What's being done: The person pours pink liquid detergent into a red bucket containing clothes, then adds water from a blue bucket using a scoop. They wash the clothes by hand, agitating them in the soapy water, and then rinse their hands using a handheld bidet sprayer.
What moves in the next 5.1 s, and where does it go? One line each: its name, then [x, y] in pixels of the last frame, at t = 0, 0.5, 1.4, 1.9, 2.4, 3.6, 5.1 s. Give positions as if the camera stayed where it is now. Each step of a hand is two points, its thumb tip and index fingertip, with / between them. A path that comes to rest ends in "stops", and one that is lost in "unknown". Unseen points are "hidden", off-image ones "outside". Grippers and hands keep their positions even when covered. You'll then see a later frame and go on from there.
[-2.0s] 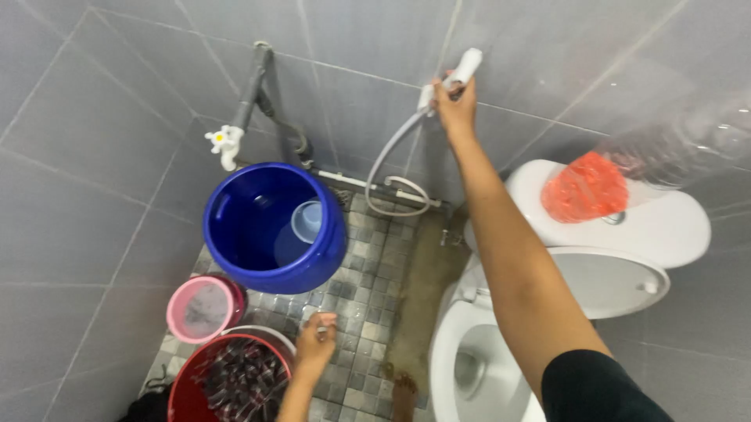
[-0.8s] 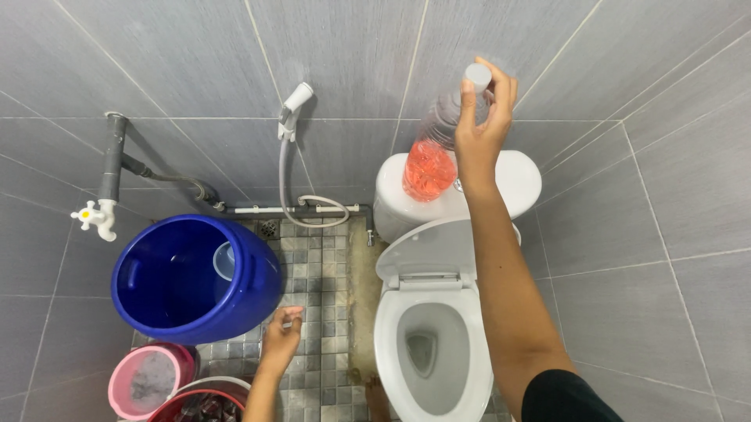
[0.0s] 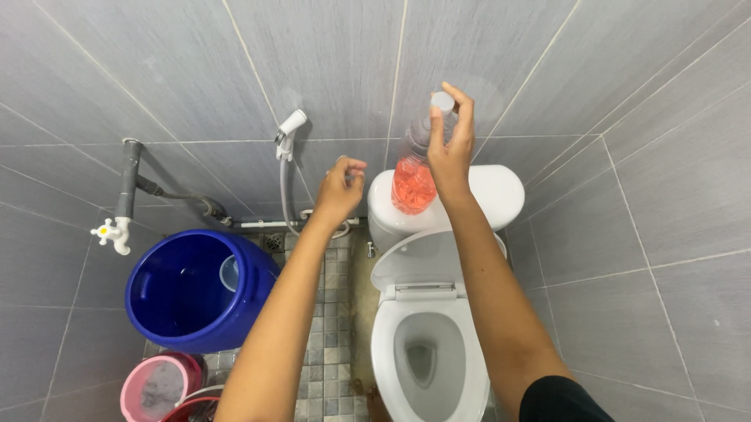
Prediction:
clear plastic bottle of pink detergent: [420, 158] [420, 158] [420, 158] [420, 158] [420, 158] outside outside
white bottle cap: [442, 102] [437, 106] [438, 103] [480, 186] hidden hidden hidden
left hand: [360, 176]/[361, 165] [372, 169]/[373, 158] [369, 174]/[371, 163] [357, 200]/[358, 188] [350, 212]/[350, 199] outside outside
right hand: [430, 110]/[448, 88] [429, 110]/[445, 94] [437, 107]/[451, 79] [479, 191]/[484, 178] [447, 211]/[458, 161] outside/[206, 405] outside

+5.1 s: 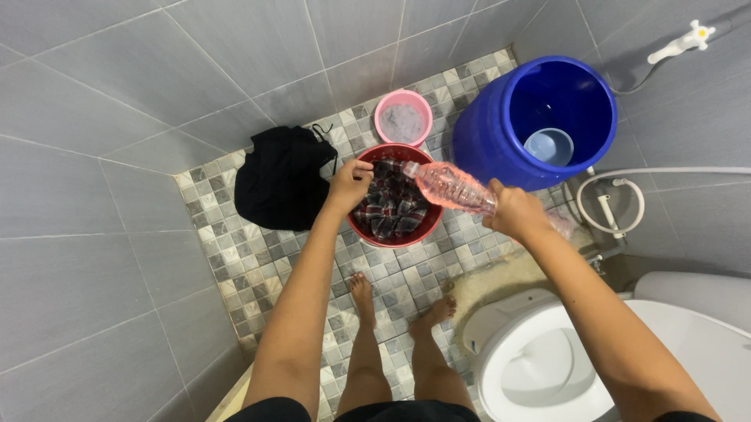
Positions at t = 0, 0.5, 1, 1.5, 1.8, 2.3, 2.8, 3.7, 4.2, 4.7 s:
clear plastic bottle of pink detergent: [481, 200] [478, 203] [472, 214] [469, 219] [458, 222] [450, 231] [638, 232] outside outside hidden
left hand: [370, 175]/[369, 168] [367, 181]/[368, 173] [364, 168]/[368, 159] [342, 144]/[372, 131] [328, 151]/[362, 123] [336, 139]/[371, 110] [377, 138]/[403, 127] [467, 175]/[479, 174] [414, 177]/[426, 176] [383, 180]/[392, 182]
right hand: [486, 223]/[492, 190] [489, 228]/[500, 188] [473, 238]/[488, 196] [466, 246]/[481, 199] [459, 249]/[461, 205] [455, 257]/[452, 216] [600, 242]/[632, 227] outside outside [561, 159]/[555, 153]

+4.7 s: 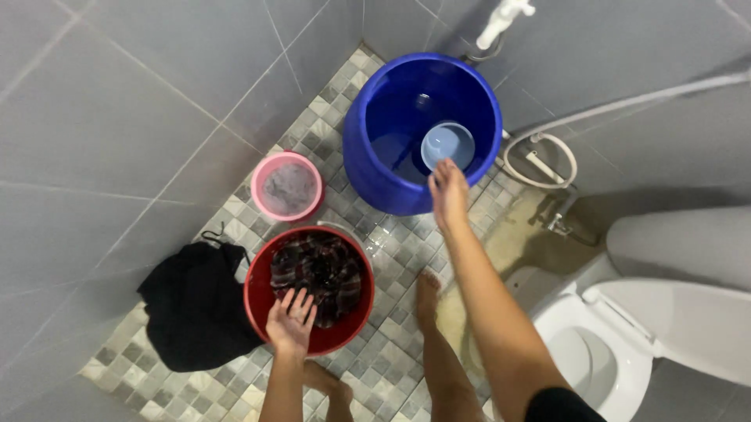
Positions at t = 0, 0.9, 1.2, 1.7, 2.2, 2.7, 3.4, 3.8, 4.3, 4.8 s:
light blue water scoop: [447, 147] [424, 121] [413, 135] [431, 111] [377, 246] [329, 274] [426, 111] [419, 149] [402, 122] [437, 187]
left hand: [276, 300]/[293, 287] [296, 292]/[305, 287] [302, 280]/[308, 273] [283, 295]/[292, 283] [320, 252]/[333, 250] [345, 270]/[345, 277] [321, 287]/[314, 284] [324, 278]/[322, 273] [329, 281]/[329, 274] [341, 262]/[349, 257]
right hand: [456, 166]/[450, 158] [427, 137]/[431, 118] [404, 150]/[397, 134] [455, 127]/[454, 91] [412, 272]/[396, 217] [330, 333]/[312, 304] [450, 158]/[411, 135] [408, 181]/[392, 157] [422, 137]/[422, 104] [485, 222]/[470, 163]

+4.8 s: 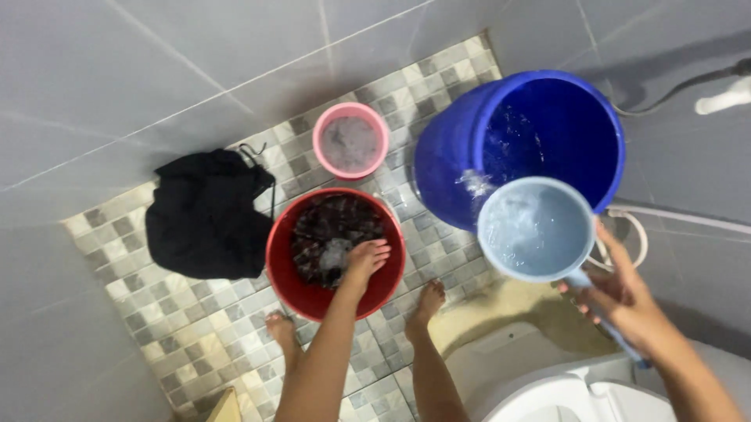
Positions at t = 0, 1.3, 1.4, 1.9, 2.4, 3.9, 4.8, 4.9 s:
light blue water scoop: [536, 230] [585, 158] [572, 155] [498, 171] hidden hidden hidden hidden
dark plaid garment: [334, 238] [334, 238] [334, 238] [335, 236] [342, 253] stops
left hand: [374, 245]/[383, 244] [340, 269]/[328, 262] [337, 272]/[327, 265] [329, 269]/[314, 244] [331, 261]/[323, 230] [338, 247]/[331, 225] [334, 270]/[325, 236] [336, 271]/[322, 241]
right hand: [582, 295]/[596, 226] [562, 233]/[546, 185] [566, 208]/[553, 161] [377, 240]/[375, 219] [346, 249]/[344, 218] [349, 260]/[344, 224] [342, 283]/[348, 261] [337, 286]/[340, 266]

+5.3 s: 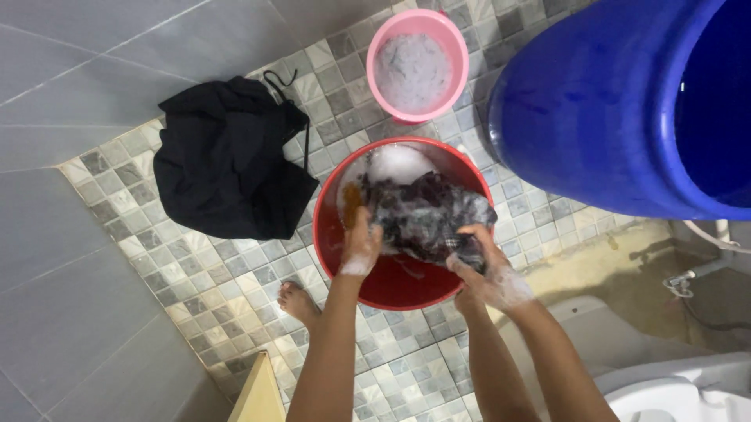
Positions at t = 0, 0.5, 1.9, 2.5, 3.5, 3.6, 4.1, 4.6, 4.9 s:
dark plaid garment: [425, 218] [393, 212] [390, 172] [399, 170] [394, 199] [389, 195] [386, 168] [386, 168] hidden
mustard yellow cloth: [351, 204] [351, 204] [351, 204] [351, 204] [403, 271] [399, 268] [373, 228] [354, 233] [349, 213]
left hand: [380, 225]/[367, 206] [390, 238]/[389, 220] [368, 203]/[365, 184] [387, 229]/[373, 202] [385, 287]/[382, 260] [380, 282]/[376, 254] [352, 238]/[341, 213] [341, 248]/[326, 228] [346, 235]/[333, 207]
right hand: [450, 263]/[460, 237] [420, 220]/[413, 195] [394, 205]/[413, 172] [405, 203]/[409, 175] [409, 208]/[381, 221] [406, 209]/[386, 219] [446, 205]/[444, 192] [466, 253]/[453, 208] [451, 249]/[451, 196]

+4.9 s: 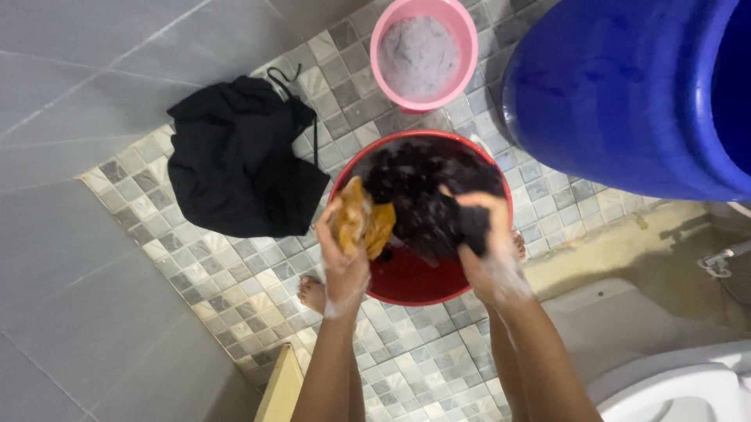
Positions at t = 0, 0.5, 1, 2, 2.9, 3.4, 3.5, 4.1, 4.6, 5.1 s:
dark plaid garment: hidden hidden hidden [426, 212] [412, 176] [431, 202] [434, 198] hidden hidden hidden
mustard yellow cloth: [360, 220] [372, 186] [371, 188] [369, 194] [369, 194] hidden hidden hidden hidden hidden
wet black garment: [432, 202] [417, 181] hidden hidden hidden hidden hidden hidden hidden hidden
black drawstring shorts: [241, 158] [241, 158] [241, 158] [241, 158] [241, 158] [241, 158] [241, 158] [241, 158] [234, 165] outside
left hand: [359, 238]/[345, 211] [390, 216]/[379, 181] [386, 228]/[380, 202] [415, 251]/[405, 219] [397, 208]/[389, 178] [388, 210]/[384, 201] [387, 205]/[384, 197] [265, 156]/[253, 131] [241, 180]/[237, 162] outside
right hand: [466, 250]/[464, 198] [420, 221]/[421, 166] [423, 201]/[425, 163] [423, 254]/[430, 229] [429, 201]/[405, 170] [431, 192]/[425, 174] [432, 185]/[428, 168] [402, 199]/[406, 193] [433, 205]/[424, 211] [266, 220]/[297, 149]

